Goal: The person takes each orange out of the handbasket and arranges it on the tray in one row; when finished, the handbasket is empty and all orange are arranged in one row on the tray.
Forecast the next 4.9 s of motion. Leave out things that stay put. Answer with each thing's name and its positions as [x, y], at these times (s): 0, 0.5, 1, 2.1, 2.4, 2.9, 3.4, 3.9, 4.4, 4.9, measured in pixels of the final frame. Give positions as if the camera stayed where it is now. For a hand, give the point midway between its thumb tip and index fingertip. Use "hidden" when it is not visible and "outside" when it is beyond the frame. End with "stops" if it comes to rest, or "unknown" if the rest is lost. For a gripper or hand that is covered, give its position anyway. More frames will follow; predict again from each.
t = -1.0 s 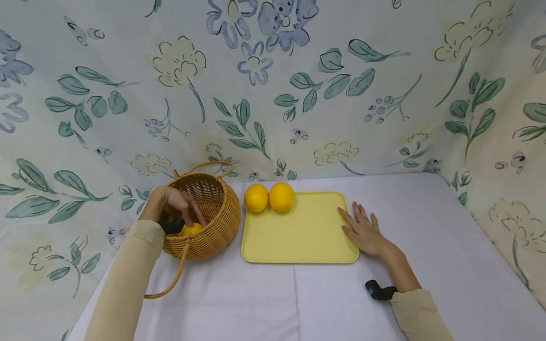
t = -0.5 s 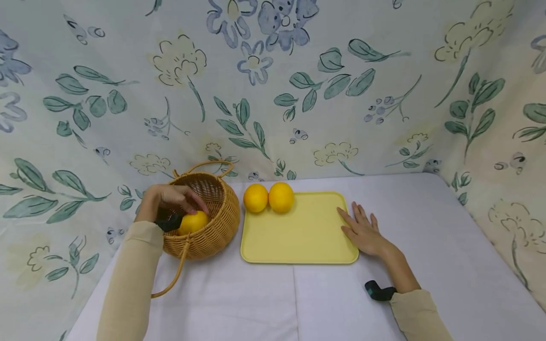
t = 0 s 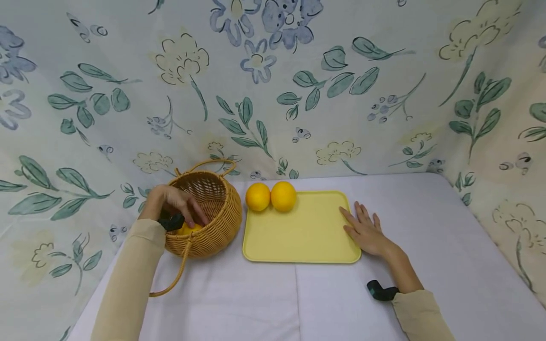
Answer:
orange: [189, 229] [192, 229] [194, 227] [209, 207] stops
left hand: [204, 226] [202, 229] [205, 226] [215, 202] stops

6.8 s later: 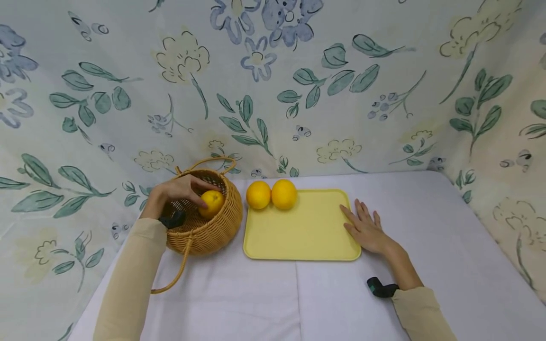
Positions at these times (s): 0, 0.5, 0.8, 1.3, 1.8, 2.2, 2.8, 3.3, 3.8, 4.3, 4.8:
orange: [211, 204] [210, 198] [203, 191] [219, 177] [263, 174] [289, 184] [318, 196] [316, 199] [312, 196] stops
left hand: [218, 198] [216, 191] [209, 184] [221, 171] [265, 166] [295, 175] [327, 187] [326, 188] [320, 184] [316, 180] [322, 189]

